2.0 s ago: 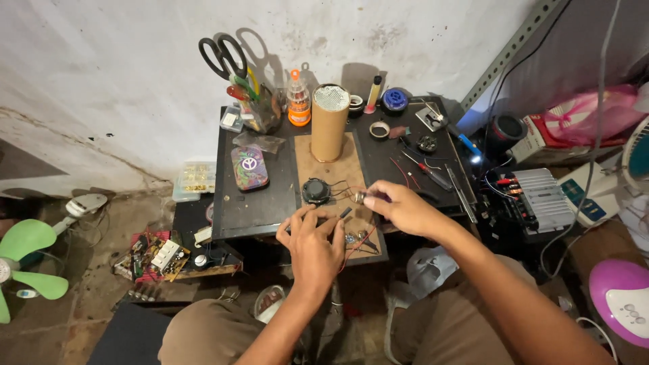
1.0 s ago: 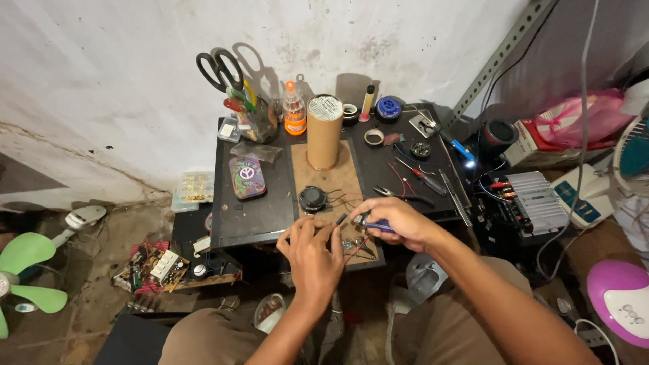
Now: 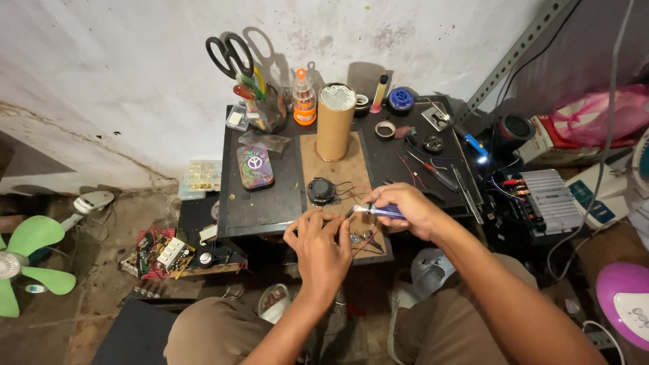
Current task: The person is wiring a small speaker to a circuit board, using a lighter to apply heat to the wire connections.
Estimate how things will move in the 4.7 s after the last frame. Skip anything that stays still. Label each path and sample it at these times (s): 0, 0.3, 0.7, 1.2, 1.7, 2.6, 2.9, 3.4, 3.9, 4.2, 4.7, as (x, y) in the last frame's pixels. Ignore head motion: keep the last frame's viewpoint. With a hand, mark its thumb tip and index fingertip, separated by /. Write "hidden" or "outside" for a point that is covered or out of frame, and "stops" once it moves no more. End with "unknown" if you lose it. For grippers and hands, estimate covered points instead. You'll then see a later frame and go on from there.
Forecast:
purple lighter: (380, 211) (387, 209) (393, 210) (473, 215) hidden hidden hidden (387, 218) (374, 214) stops
red wire with black heat-shrink sleeve: (349, 214) (349, 213) (350, 213) (298, 238) (245, 297) (334, 220) (343, 213) stops
left hand: (345, 222)/(343, 224) (345, 223)/(343, 223) (348, 223)/(345, 222) (294, 243)/(293, 245) (267, 272)/(268, 269) (329, 229)/(330, 229) (338, 224)/(338, 223) stops
right hand: (375, 201)/(364, 199) (381, 202)/(366, 192) (387, 206)/(367, 197) (449, 213)/(461, 227) (508, 250)/(520, 230) (621, 274)/(628, 260) (591, 244)/(595, 230) (376, 209)/(363, 204) (364, 204)/(359, 206) stops

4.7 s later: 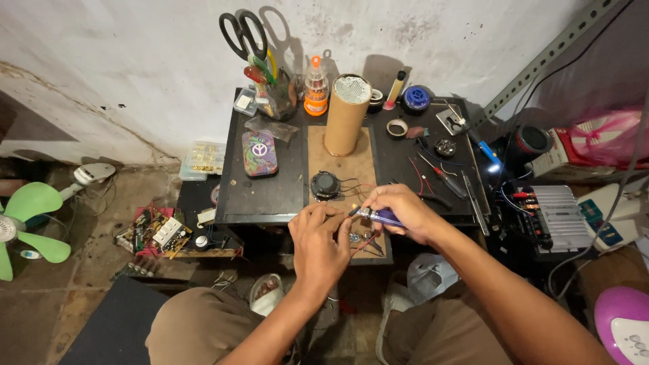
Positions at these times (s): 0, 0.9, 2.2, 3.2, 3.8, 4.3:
purple lighter: (380, 215) (379, 190) (369, 198) (376, 192) (371, 195) (378, 190)
right hand: (372, 205)/(364, 205) (359, 199)/(362, 204) (351, 212)/(364, 216) (361, 206)/(376, 212) (358, 211)/(370, 215) (359, 200)/(368, 206)

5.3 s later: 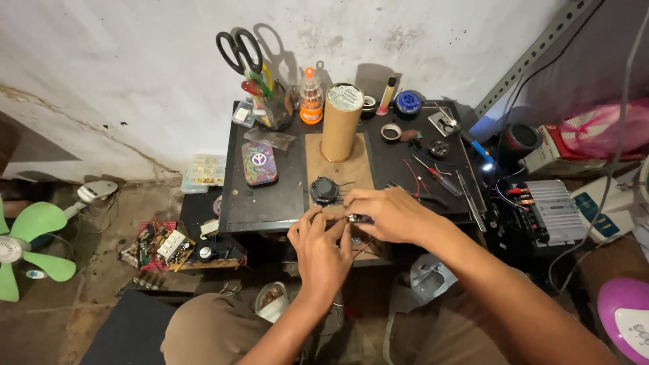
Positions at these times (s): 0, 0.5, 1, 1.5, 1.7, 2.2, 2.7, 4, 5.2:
purple lighter: (361, 219) (357, 209) (361, 214) (360, 210) (358, 212) (395, 204) (386, 223) (382, 219) (378, 215)
right hand: (360, 225)/(356, 219) (357, 219)/(361, 216) (366, 219)/(364, 215) (365, 215)/(358, 212) (362, 217)/(353, 213) (386, 189)/(377, 203) (375, 215)/(363, 211) (370, 210)/(366, 214) (371, 205)/(364, 208)

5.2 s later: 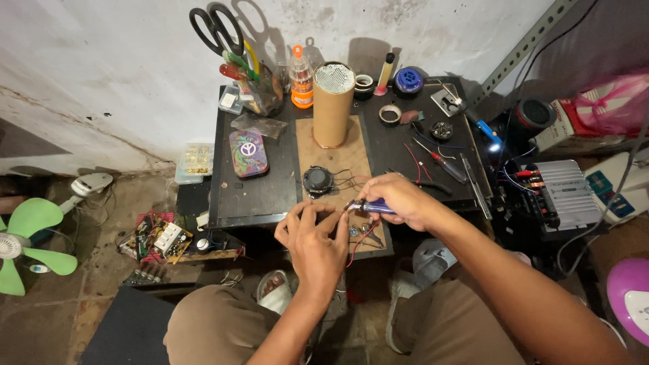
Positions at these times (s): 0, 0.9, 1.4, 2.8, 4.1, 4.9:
purple lighter: (375, 206) (378, 203) (376, 182) (369, 186) (432, 202) (391, 223)
right hand: (367, 195)/(359, 198) (371, 192)/(362, 195) (358, 191)/(360, 189) (352, 203)/(352, 201) (415, 208)/(407, 206) (383, 216)/(369, 204)

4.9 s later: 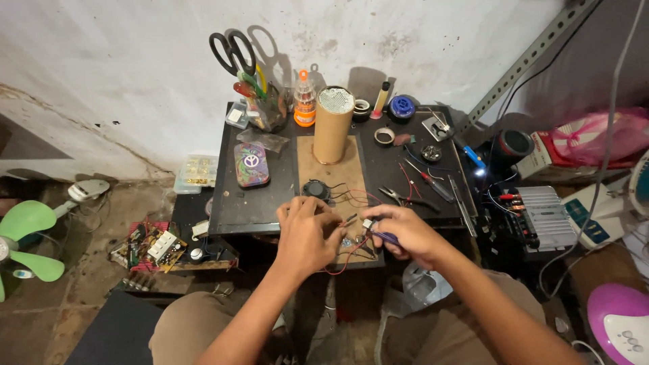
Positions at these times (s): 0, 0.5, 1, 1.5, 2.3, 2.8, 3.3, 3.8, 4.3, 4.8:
purple lighter: (382, 234) (379, 233) (385, 203) (360, 216) (347, 213) (346, 210) (346, 211) (360, 194) (370, 256) (394, 259)
red wire with black heat-shrink sleeve: (351, 219) (350, 219) (349, 220) (341, 224) (340, 225) (340, 223) (340, 223) (343, 221) (343, 219) (361, 204)
left hand: (342, 232)/(337, 224) (341, 231)/(339, 227) (341, 231)/(338, 229) (336, 231)/(335, 223) (337, 228)/(335, 225) (337, 228)/(337, 225) (337, 228)/(337, 225) (336, 227)/(337, 226) (338, 229)/(337, 227) (348, 216)/(349, 204)
right hand: (376, 227)/(363, 216) (370, 224)/(355, 219) (361, 213)/(363, 204) (355, 221)/(353, 215) (345, 225)/(357, 222) (346, 224)/(361, 220) (340, 226)/(355, 221) (352, 207)/(345, 200) (366, 243)/(357, 229) (387, 248)/(379, 231)

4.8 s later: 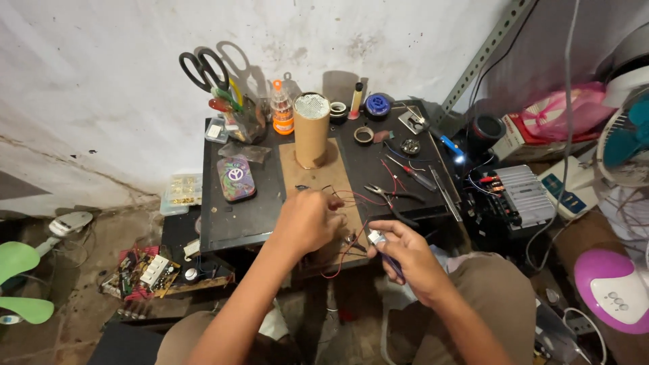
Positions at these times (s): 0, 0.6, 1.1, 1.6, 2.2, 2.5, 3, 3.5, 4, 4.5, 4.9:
purple lighter: (386, 253) (373, 258) (339, 242) (361, 222) (367, 216) (361, 217) (360, 219) (361, 217) (370, 213) stops
red wire with black heat-shrink sleeve: (349, 204) (341, 205) (322, 223) (328, 223) (339, 217) (338, 219) (333, 219) (334, 221) (340, 218) stops
left hand: (338, 217)/(338, 205) (332, 217)/(334, 210) (314, 221)/(323, 211) (309, 222)/(311, 226) (325, 230)/(326, 220) (321, 224)/(324, 222) (319, 225)/(322, 226) (318, 223)/(321, 225) (323, 223)/(323, 227) (333, 231)/(331, 226) (333, 230)/(332, 229)
right hand: (379, 243)/(369, 228) (365, 251)/(357, 236) (335, 244)/(330, 234) (359, 228)/(351, 214) (358, 213)/(345, 212) (352, 216)/(341, 213) (349, 216)/(340, 216) (352, 214)/(343, 213) (362, 211)/(348, 211) (369, 210)/(355, 212) (365, 214)/(351, 216)

